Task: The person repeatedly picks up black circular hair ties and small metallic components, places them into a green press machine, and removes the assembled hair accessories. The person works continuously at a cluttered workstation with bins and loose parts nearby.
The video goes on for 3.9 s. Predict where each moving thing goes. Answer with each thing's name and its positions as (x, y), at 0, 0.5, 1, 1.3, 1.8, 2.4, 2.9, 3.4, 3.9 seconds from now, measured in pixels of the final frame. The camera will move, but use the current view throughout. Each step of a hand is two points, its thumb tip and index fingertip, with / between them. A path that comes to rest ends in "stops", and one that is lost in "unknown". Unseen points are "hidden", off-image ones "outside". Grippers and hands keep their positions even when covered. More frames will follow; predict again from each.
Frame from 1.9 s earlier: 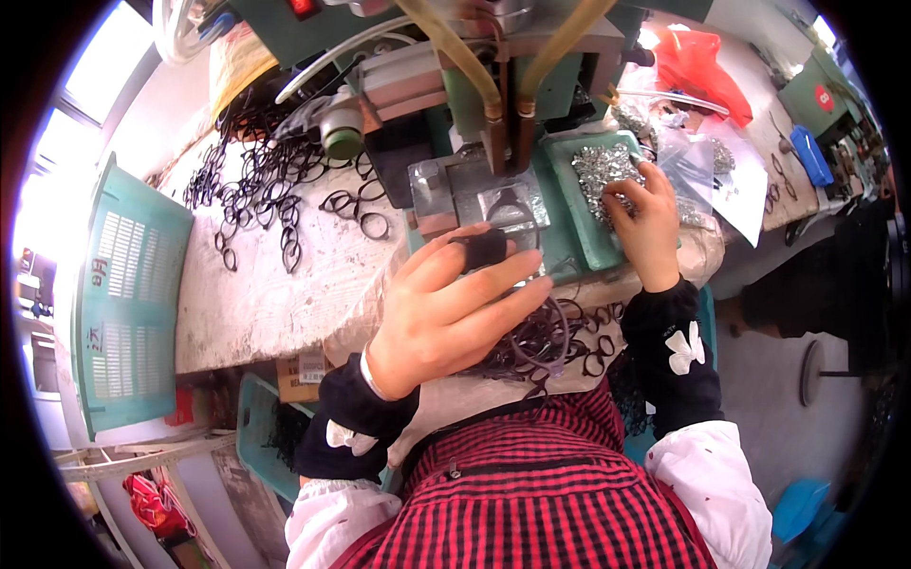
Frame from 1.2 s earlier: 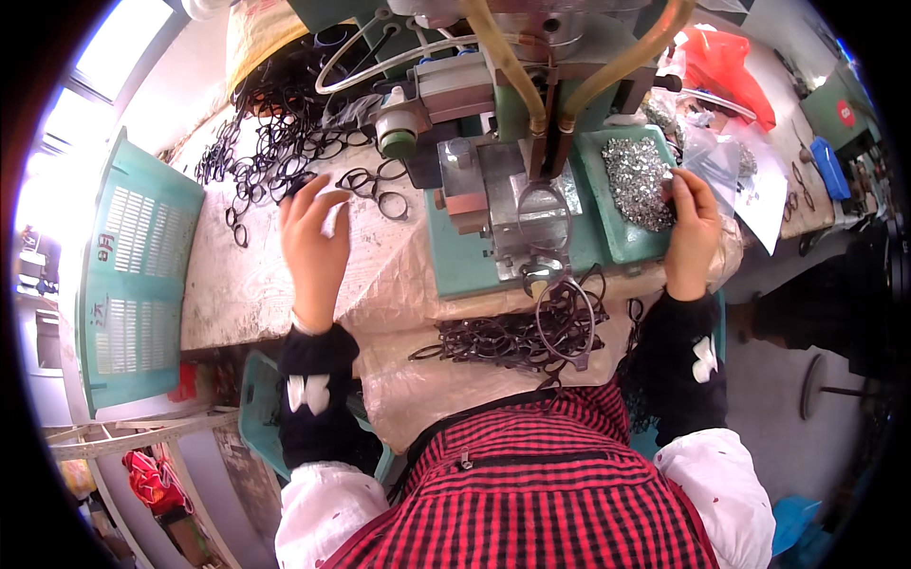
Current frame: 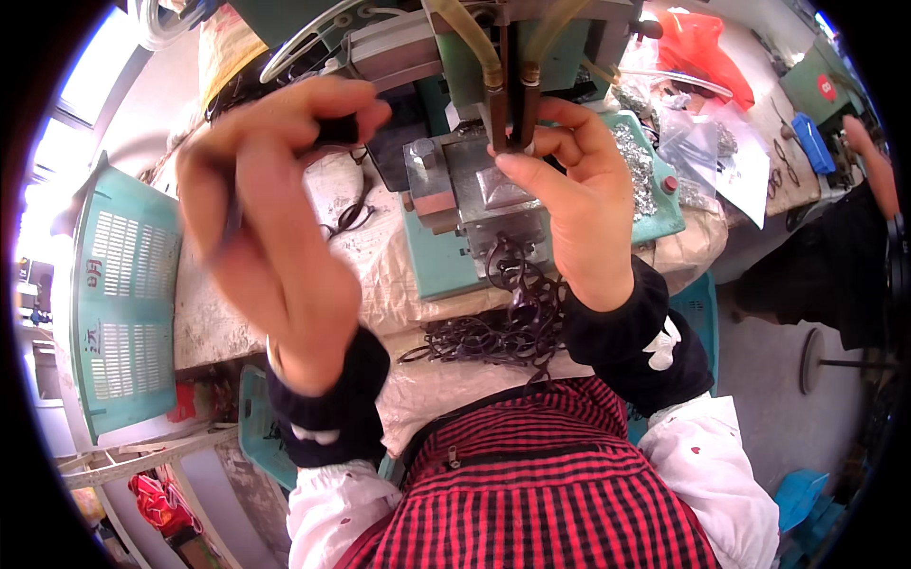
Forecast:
dark eyeglass frame: (292, 164) (528, 263) (526, 264) (527, 266) (527, 266) (527, 266) hidden hidden hidden
dark eyeglass frame: (339, 228) (339, 228) (339, 228) (339, 228) (339, 235) (316, 222) (319, 186) (322, 134) (326, 144)
left hand: (232, 162)/(280, 136) (537, 235)/(552, 268) (503, 268)/(530, 298) (243, 278)/(244, 267) (333, 230)/(326, 241) (282, 235)/(293, 215) (268, 212)/(290, 161) (276, 144)/(299, 116) (278, 146)/(295, 116)
right hand: (511, 162)/(523, 112) (616, 169)/(618, 160) (605, 167)/(610, 159) (621, 169)/(622, 162) (660, 214)/(662, 204) (521, 167)/(536, 130) (507, 168)/(519, 123) (545, 165)/(545, 160) (501, 171)/(516, 140)

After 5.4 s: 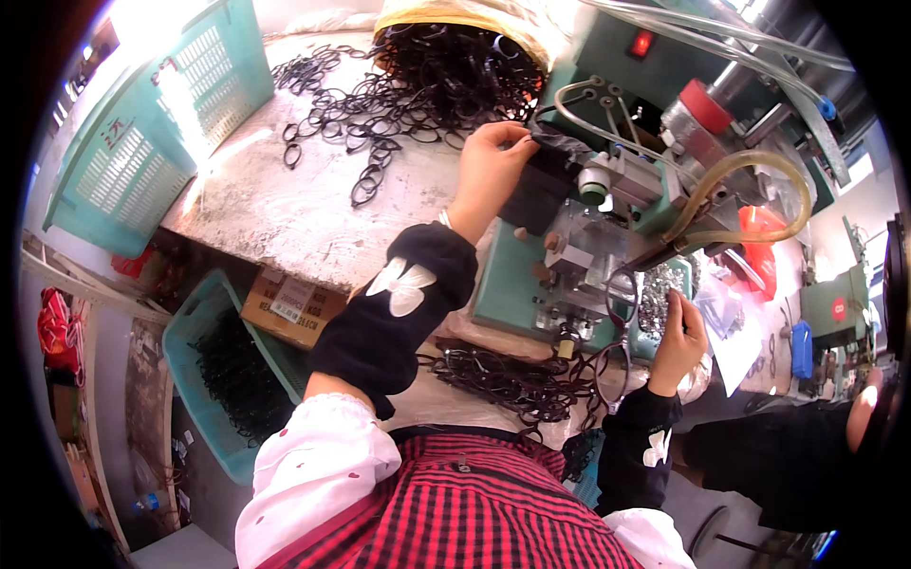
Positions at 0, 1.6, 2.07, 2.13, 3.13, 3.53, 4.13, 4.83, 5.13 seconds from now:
dark eyeglass frame: (372, 174) (372, 174) (372, 174) (372, 174) (377, 180) (434, 191) (628, 166) (618, 332) (616, 337)
left hand: (532, 140)/(527, 137) (631, 396)/(621, 381) (585, 382)/(580, 362) (542, 317)/(546, 296) (375, 161)/(365, 156) (413, 161)/(424, 157) (591, 152)/(607, 128) (582, 353)/(622, 346) (500, 263)/(495, 221)
right hand: (675, 300)/(676, 294) (658, 301)/(664, 289) (669, 309)/(671, 302) (674, 314)/(674, 305) (674, 316)/(678, 306) (629, 266)/(655, 239) (642, 269)/(665, 236) (660, 306)/(665, 302) (675, 308)/(677, 301)

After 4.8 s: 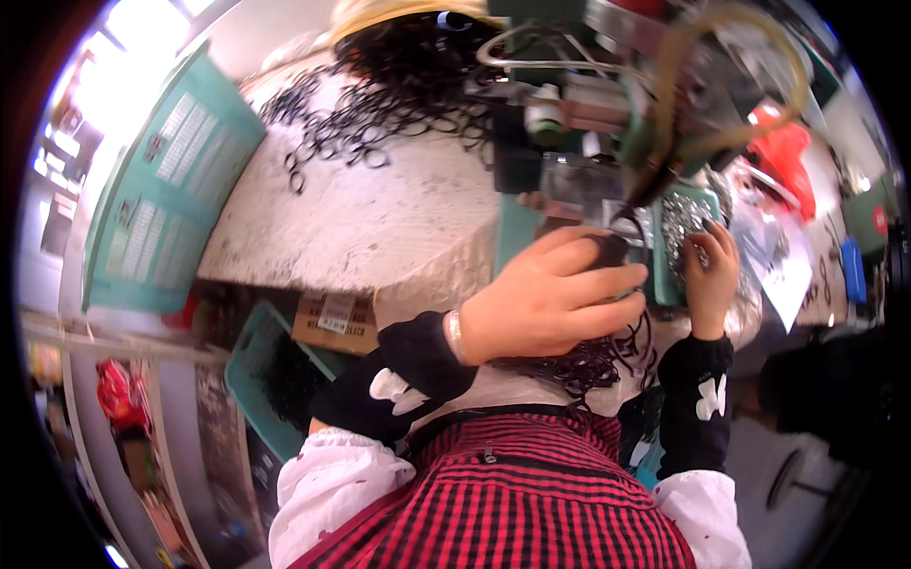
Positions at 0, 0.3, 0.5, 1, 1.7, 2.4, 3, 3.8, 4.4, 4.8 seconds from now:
dark eyeglass frame: hidden hidden hidden hidden (414, 169) (629, 321) (631, 309) (611, 284) (625, 290) (625, 290)
dark eyeglass frame: hidden hidden hidden hidden (416, 247) (416, 247) (416, 247) (416, 247) (416, 247) (293, 143)
left hand: (595, 314)/(635, 300) (501, 236)/(480, 196) (511, 197)/(492, 177) (438, 165)/(426, 158) (354, 169)/(370, 164) (644, 344)/(617, 386) (665, 346)/(642, 381) (655, 354)/(655, 352) (423, 221)/(412, 195) (298, 144)/(302, 148)
right hand: (690, 243)/(695, 238) (706, 242)/(708, 235) (703, 232)/(704, 222) (714, 281)/(716, 271) (630, 206)/(648, 172) (706, 284)/(714, 283) (685, 252)/(694, 248) (717, 234)/(717, 230) (699, 239)/(700, 231) (685, 239)/(688, 228)

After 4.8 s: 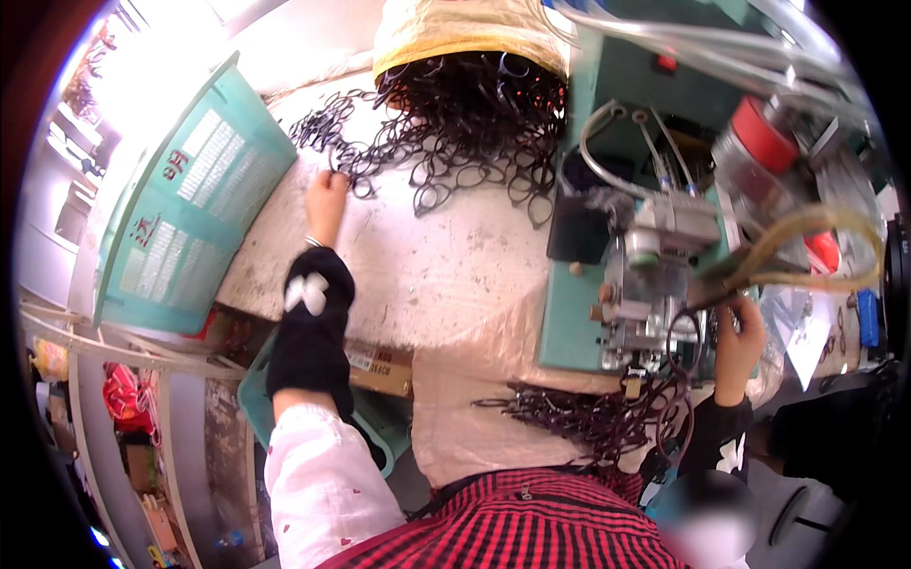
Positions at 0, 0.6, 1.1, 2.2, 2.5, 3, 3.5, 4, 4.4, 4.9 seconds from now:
dark eyeglass frame: (335, 174) (336, 214) (336, 214) (336, 214) (344, 220) (481, 257) (725, 282) (690, 390) (676, 389) (676, 385)
dark eyeglass frame: hidden (435, 248) (627, 233) (680, 385) (680, 385) (680, 385) hidden hidden hidden hidden
left hand: (339, 174)/(343, 178) (440, 242)/(450, 226) (646, 217)/(657, 231) (304, 206)/(308, 183) (341, 232)/(351, 225) (459, 226)/(468, 231) (620, 239)/(635, 196) (647, 383)/(682, 390) (625, 395)/(651, 384) (559, 253)/(545, 234)
right hand: (724, 311)/(728, 300) (707, 320)/(721, 302) (699, 312)/(720, 263) (766, 330)/(766, 322) (742, 300)/(743, 289) (713, 309)/(717, 298) (697, 304)/(718, 267) (726, 319)/(733, 312) (729, 300)/(730, 292) (727, 298)/(730, 288)

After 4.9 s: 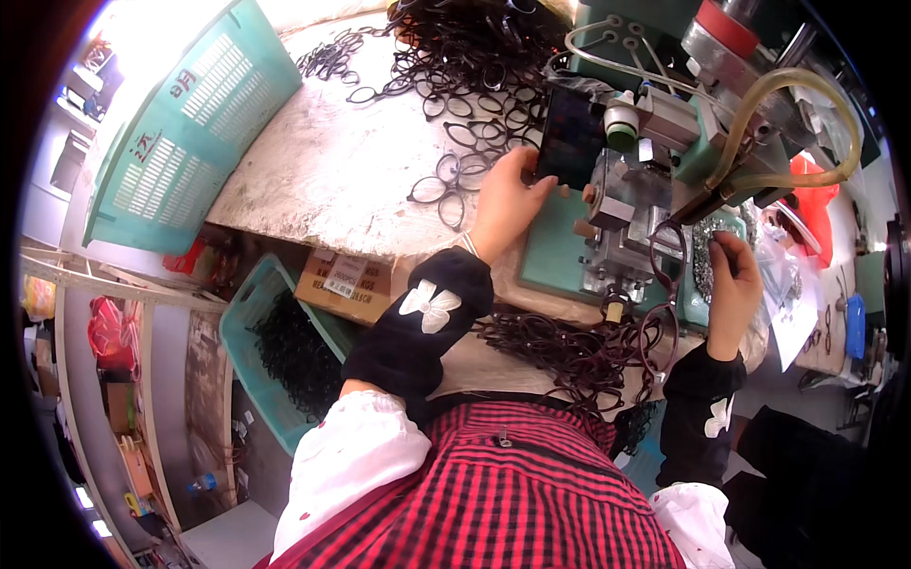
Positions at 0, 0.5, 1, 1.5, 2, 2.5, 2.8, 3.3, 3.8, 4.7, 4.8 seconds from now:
dark eyeglass frame: hidden hidden (450, 124) (431, 97) (432, 79) (655, 142) (648, 109) (679, 301) (664, 301) stops
left hand: (549, 180)/(537, 161) (464, 136)/(459, 129) (450, 118)/(444, 116) (408, 74)/(398, 75) (381, 78)/(393, 77) (586, 133)/(605, 87) (603, 91)/(607, 62) (623, 315)/(663, 313) (537, 263)/(534, 222) (469, 149)/(453, 131) (451, 147)/(444, 133)
right hand: (716, 247)/(719, 237) (703, 252)/(710, 233) (681, 220)/(703, 188) (719, 239)/(724, 226) (730, 255)/(735, 249) (692, 225)/(696, 214) (677, 220)/(704, 192) (738, 264)/(747, 252) (653, 214)/(653, 213) (717, 284)/(721, 268) (703, 246)/(719, 223)

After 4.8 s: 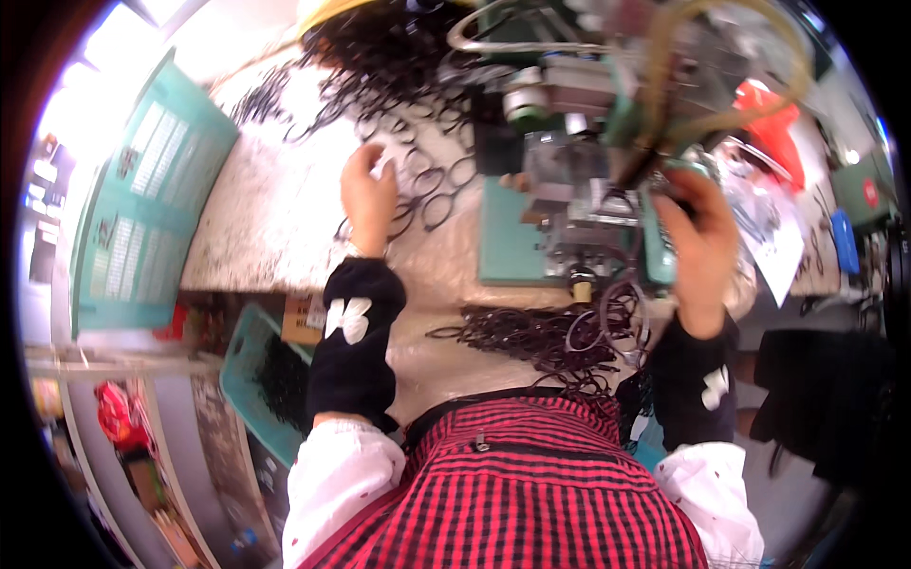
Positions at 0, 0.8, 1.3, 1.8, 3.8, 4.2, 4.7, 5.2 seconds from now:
dark eyeglass frame: hidden (371, 202) (600, 269) (622, 276) hidden hidden hidden hidden
dark eyeglass frame: hidden hidden (381, 214) (381, 214) (621, 270) (612, 273) stops
dark eyeglass frame: hidden hidden (377, 218) (377, 218) (377, 218) (377, 218) (367, 218) (415, 205)
left hand: (389, 163)/(379, 150) (393, 191)/(414, 182) (598, 289)/(640, 280) (289, 257)/(277, 238) (595, 282)/(632, 276) (238, 215)/(218, 187) (375, 221)/(365, 215) (392, 201)/(393, 192)
right hand: (659, 202)/(671, 174) (697, 266)/(709, 251) (682, 216)/(687, 212) (694, 213)/(691, 200) (684, 216)/(688, 213) (691, 214)/(692, 205) (715, 272)/(719, 264) (634, 193)/(660, 163)

